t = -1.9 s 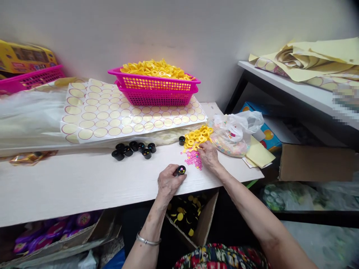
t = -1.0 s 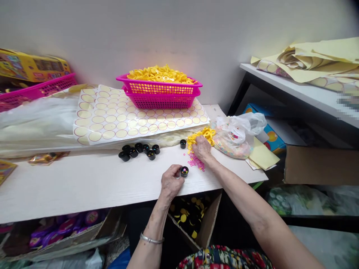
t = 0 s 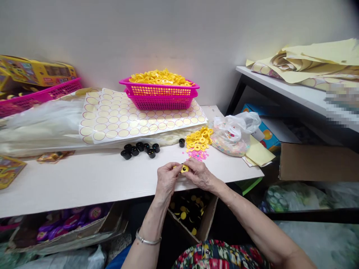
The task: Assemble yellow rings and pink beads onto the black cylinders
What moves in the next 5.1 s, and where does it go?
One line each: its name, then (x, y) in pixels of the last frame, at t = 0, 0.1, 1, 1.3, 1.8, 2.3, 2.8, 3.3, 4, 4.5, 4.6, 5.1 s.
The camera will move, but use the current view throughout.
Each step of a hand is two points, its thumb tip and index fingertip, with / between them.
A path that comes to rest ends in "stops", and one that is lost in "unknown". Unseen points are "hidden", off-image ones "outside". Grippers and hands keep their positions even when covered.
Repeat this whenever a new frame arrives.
black cylinder: (184, 171) (184, 172) (183, 170) (182, 171) (182, 171) (183, 169) (195, 188) (202, 201) (199, 204) (194, 200) (192, 199) (191, 198)
yellow ring with tab: (185, 169) (184, 169) (183, 167) (183, 168) (182, 167) (183, 166) (197, 186) (208, 200) (205, 204) (199, 198) (198, 197) (194, 198)
left hand: (185, 165)/(182, 166) (184, 164)/(181, 165) (183, 163)/(182, 165) (182, 163)/(182, 165) (183, 161)/(181, 165) (187, 170)/(185, 165) (204, 195)/(202, 181) (209, 206)/(216, 203) (207, 211)/(212, 203) (206, 206)/(206, 201) (204, 205)/(204, 198) (182, 176)/(183, 167)
right hand: (183, 174)/(184, 174) (183, 173)/(183, 172) (182, 172)/(182, 170) (183, 161)/(182, 167) (182, 161)/(182, 166) (184, 163)/(187, 166) (204, 171)/(196, 180) (213, 212)/(197, 194) (207, 216)/(193, 199) (199, 211)/(189, 197) (197, 209)/(186, 196) (191, 215)/(188, 207)

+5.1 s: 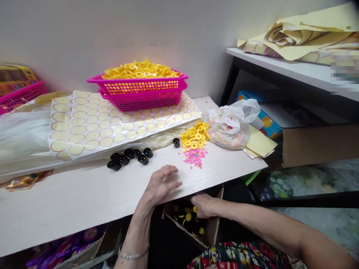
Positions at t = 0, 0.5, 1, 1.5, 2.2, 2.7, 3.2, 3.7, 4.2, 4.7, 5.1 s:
black cylinder: (194, 205) (192, 203) (197, 216) (194, 213) hidden hidden hidden hidden hidden hidden hidden
yellow ring with tab: (198, 205) (195, 205) (201, 224) (195, 218) hidden hidden hidden hidden hidden hidden hidden
black cylinder: (176, 143) (176, 143) (176, 143) (176, 143) (176, 142) (178, 166) (181, 171) stops
left hand: (181, 183)/(180, 172) (173, 157)/(171, 152) (205, 229)/(199, 206) (199, 221)/(197, 207) (181, 143)/(177, 140) (182, 170)/(180, 164) (185, 175)/(183, 170) (185, 175)/(183, 168) (186, 176)/(185, 169) stops
right hand: (197, 221)/(192, 212) (193, 218)/(185, 203) (202, 241)/(191, 211) (195, 223)/(190, 211) (200, 226)/(197, 220) (204, 163)/(203, 165) (193, 168)/(192, 170) (211, 167)/(214, 170) (206, 168)/(205, 171) (184, 170)/(184, 174) (184, 172)/(183, 175)

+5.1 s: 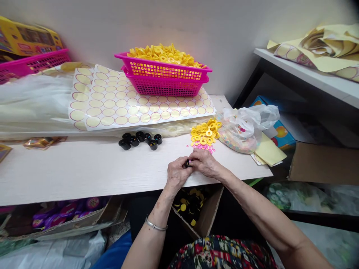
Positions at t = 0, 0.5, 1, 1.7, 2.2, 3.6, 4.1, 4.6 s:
black cylinder: (187, 163) (189, 163) (190, 162) (190, 162) hidden (190, 165) (210, 192) (226, 232)
yellow ring with tab: hidden hidden hidden (196, 173) (190, 161) (190, 163) (211, 190) (226, 230)
small pink bead: (188, 161) (189, 162) (189, 162) hidden hidden hidden (210, 189) (224, 229)
left hand: (192, 167)/(193, 163) (191, 168)/(191, 162) (189, 170)/(187, 153) (196, 168)/(192, 168) (185, 156)/(183, 160) (192, 155)/(188, 162) (217, 203)/(211, 186) (232, 254)/(233, 228)
right hand: (191, 162)/(190, 165) (209, 140)/(209, 137) (216, 139)/(212, 140) (191, 179)/(191, 173) (187, 165)/(189, 162) (191, 157)/(191, 159) (213, 173)/(206, 183) (229, 201)/(207, 210)

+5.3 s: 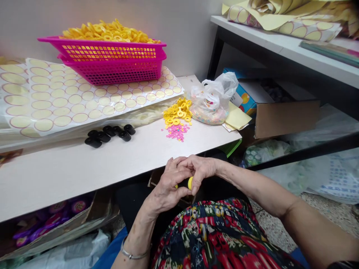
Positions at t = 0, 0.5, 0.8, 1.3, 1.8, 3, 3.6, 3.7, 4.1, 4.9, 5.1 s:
black cylinder: (125, 135) (125, 135) (125, 135) (125, 135) (127, 139) (167, 144) (167, 144) (166, 145) (164, 147) (168, 145) (167, 145)
left hand: (196, 192)/(198, 179) (192, 194)/(194, 181) (192, 190)/(197, 181) (137, 148)/(129, 144) (140, 139)/(132, 137) (172, 147)/(169, 141) (171, 147)/(170, 142) (170, 148)/(170, 142) (169, 147)/(170, 144) (171, 149)/(168, 141) (171, 148)/(167, 139)
right hand: (195, 195)/(180, 182) (193, 195)/(178, 181) (189, 194)/(178, 181) (185, 182)/(181, 180) (186, 178)/(182, 178) (188, 139)/(189, 141) (170, 140)/(170, 143) (168, 141)/(168, 145) (167, 145)/(165, 147) (171, 124)/(176, 122) (173, 121)/(177, 121)

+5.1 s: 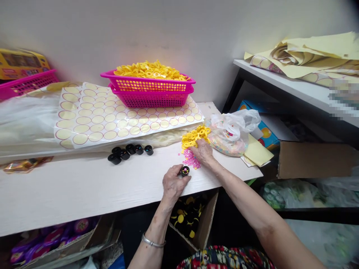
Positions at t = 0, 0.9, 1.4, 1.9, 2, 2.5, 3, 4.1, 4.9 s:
black cylinder: (185, 171) (187, 170) (185, 174) (185, 173) (186, 171) (197, 187) (205, 196) (206, 215) (192, 211)
yellow ring with tab: (191, 146) (187, 167) (185, 171) (185, 169) (185, 167) (197, 183) (204, 190) (206, 210) (192, 213)
left hand: (187, 175)/(185, 165) (184, 166)/(185, 166) (185, 165)/(185, 166) (184, 163)/(184, 166) (184, 164)/(184, 168) (202, 192)/(196, 181) (203, 194)/(206, 186) (205, 206)/(213, 207) (172, 176)/(169, 170)
right hand: (192, 146)/(195, 146) (185, 171)/(187, 174) (185, 163)/(183, 169) (184, 162)/(184, 168) (186, 162)/(186, 168) (200, 186)/(197, 181) (209, 193)/(201, 192) (205, 216)/(197, 209) (187, 224)/(187, 206)

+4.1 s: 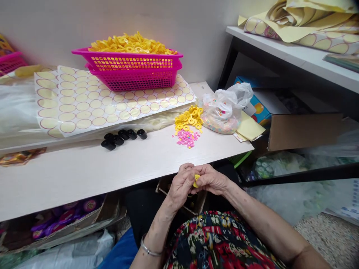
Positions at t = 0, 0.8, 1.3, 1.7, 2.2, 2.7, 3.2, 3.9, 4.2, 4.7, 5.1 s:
black cylinder: (195, 182) (187, 184) hidden hidden hidden hidden hidden hidden hidden hidden hidden
yellow ring with tab: (197, 180) (187, 186) hidden hidden hidden hidden hidden hidden hidden hidden hidden
black cylinder: (142, 134) (142, 134) (143, 132) (169, 148) (178, 152) stops
left hand: (195, 176)/(203, 178) (164, 155)/(162, 150) (149, 131)/(144, 132) (175, 149)/(170, 144) (182, 155)/(179, 150) (183, 155)/(179, 150) (183, 155)/(179, 149) (183, 155)/(179, 149) (183, 155)/(180, 149) stops
right hand: (195, 185)/(188, 180) (183, 195)/(182, 181) (186, 196)/(183, 187) (200, 141)/(198, 142) (197, 141)/(194, 143) (204, 143)/(202, 146) (203, 144)/(201, 147) (203, 141)/(203, 144) (201, 142)/(199, 144) (181, 150)/(180, 154) (181, 153)/(178, 155)

